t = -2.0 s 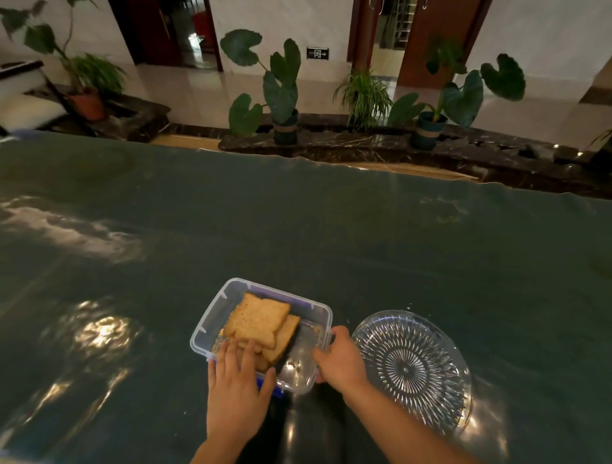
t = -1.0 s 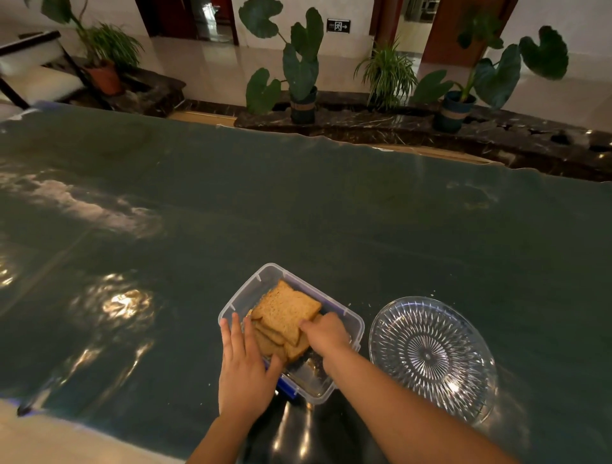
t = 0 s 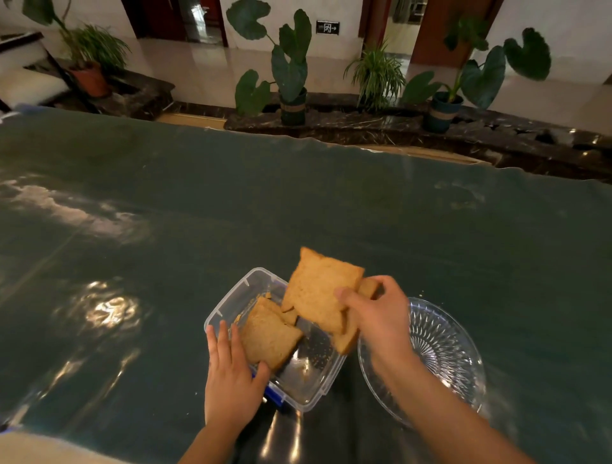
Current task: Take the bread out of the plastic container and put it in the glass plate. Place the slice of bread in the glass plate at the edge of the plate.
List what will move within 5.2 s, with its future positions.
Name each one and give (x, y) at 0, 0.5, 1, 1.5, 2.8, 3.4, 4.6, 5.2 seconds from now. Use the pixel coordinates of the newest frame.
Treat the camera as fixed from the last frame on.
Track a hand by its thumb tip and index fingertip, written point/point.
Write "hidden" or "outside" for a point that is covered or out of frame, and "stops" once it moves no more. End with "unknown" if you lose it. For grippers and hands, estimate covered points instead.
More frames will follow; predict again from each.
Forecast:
slice of bread: (321, 289) (424, 346) (414, 354) stops
slice of bread: (350, 320) (450, 388) (437, 382) (446, 372) stops
slice of bread: (268, 337) (268, 337) (268, 337) (268, 337) (265, 333) (274, 336) (420, 356) (429, 357)
slice of bread: (281, 312) (281, 312) (281, 312) (281, 312) (278, 305) (288, 308) (437, 336) (450, 346)
left hand: (263, 360)/(232, 325) (256, 356)/(233, 319) (256, 354)/(233, 318) (258, 353)/(234, 318) (263, 349)/(234, 321) (263, 348)/(234, 321) (267, 355)/(251, 333) (412, 357)/(395, 340)
right hand: (345, 292)/(365, 287) (441, 354)/(451, 352) (436, 362)/(450, 337) (338, 320)/(337, 302) (277, 343)/(289, 311) (292, 327)/(294, 306) (440, 356)/(444, 342) (467, 361)/(450, 360)

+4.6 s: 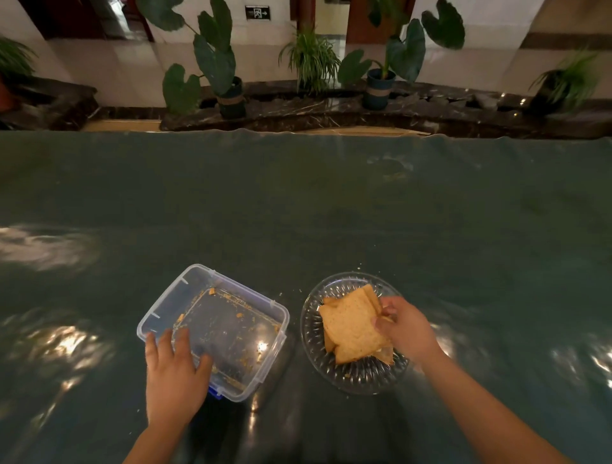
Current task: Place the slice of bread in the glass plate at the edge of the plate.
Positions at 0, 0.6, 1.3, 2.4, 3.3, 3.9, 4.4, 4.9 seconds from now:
slice of bread: (353, 324) (353, 324) (353, 324) (353, 324) (350, 330) (348, 329) (344, 355) (340, 351)
slice of bread: (382, 335) (382, 335) (382, 335) (382, 335) (379, 348) (389, 345) (417, 341) (376, 355)
slice of bread: (353, 325) (364, 325) (367, 311) (366, 267) (372, 280) stops
slice of bread: (371, 303) (386, 311) (392, 306) (393, 282) (398, 296) stops
left hand: (204, 356)/(187, 337) (345, 328)/(331, 315) (335, 298)/(328, 294) (329, 276)/(315, 268) (336, 327)/(329, 322) (334, 328)/(325, 324) (322, 349)/(317, 332) (328, 340)/(327, 321)
right hand: (374, 322)/(378, 308) (398, 322)/(385, 323) (393, 307)/(385, 305) (406, 288)/(408, 284) (390, 341)/(387, 331) (407, 331)/(406, 320) (434, 325)/(430, 313) (401, 348)/(396, 340)

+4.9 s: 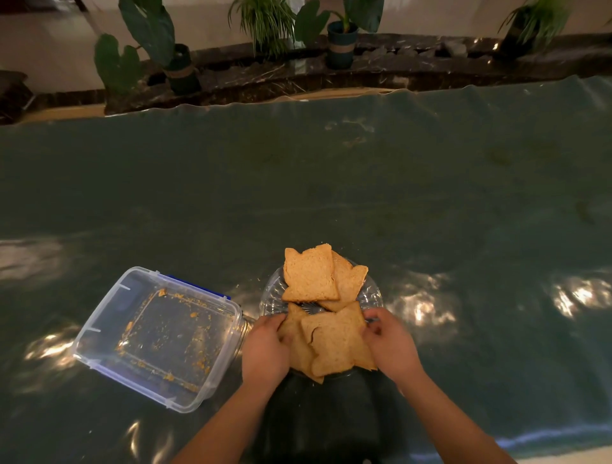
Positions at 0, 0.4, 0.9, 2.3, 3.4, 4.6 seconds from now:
slice of bread: (310, 274) (310, 274) (310, 274) (297, 276) (299, 282) (302, 282)
slice of bread: (347, 282) (347, 282) (347, 282) (354, 269) (342, 272) (339, 269)
left hand: (288, 331)/(287, 310) (280, 324)/(287, 307) (293, 289)/(288, 272) (277, 281)/(274, 274) (273, 285)/(284, 261) (281, 283)/(288, 257)
right hand: (365, 329)/(360, 321) (366, 325)/(361, 315) (373, 295)/(376, 285) (375, 268)/(374, 253) (364, 269)/(355, 259) (361, 262)/(353, 253)

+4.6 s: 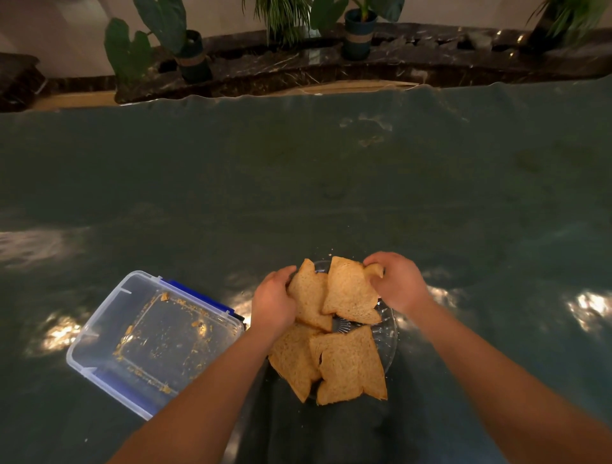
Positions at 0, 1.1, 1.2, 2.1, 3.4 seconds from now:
slice of bread: (294, 359) (294, 359) (299, 354) (289, 345) (287, 346)
slice of bread: (352, 291) (358, 303) (357, 303) (356, 304) (358, 310)
left hand: (288, 294)/(295, 265) (287, 337)/(286, 304) (291, 354)/(289, 322) (282, 368)/(271, 341) (292, 370)/(270, 326)
right hand: (373, 274)/(365, 264) (378, 303)/(388, 287) (379, 303)/(390, 287) (384, 315)/(388, 299) (396, 312)/(397, 303)

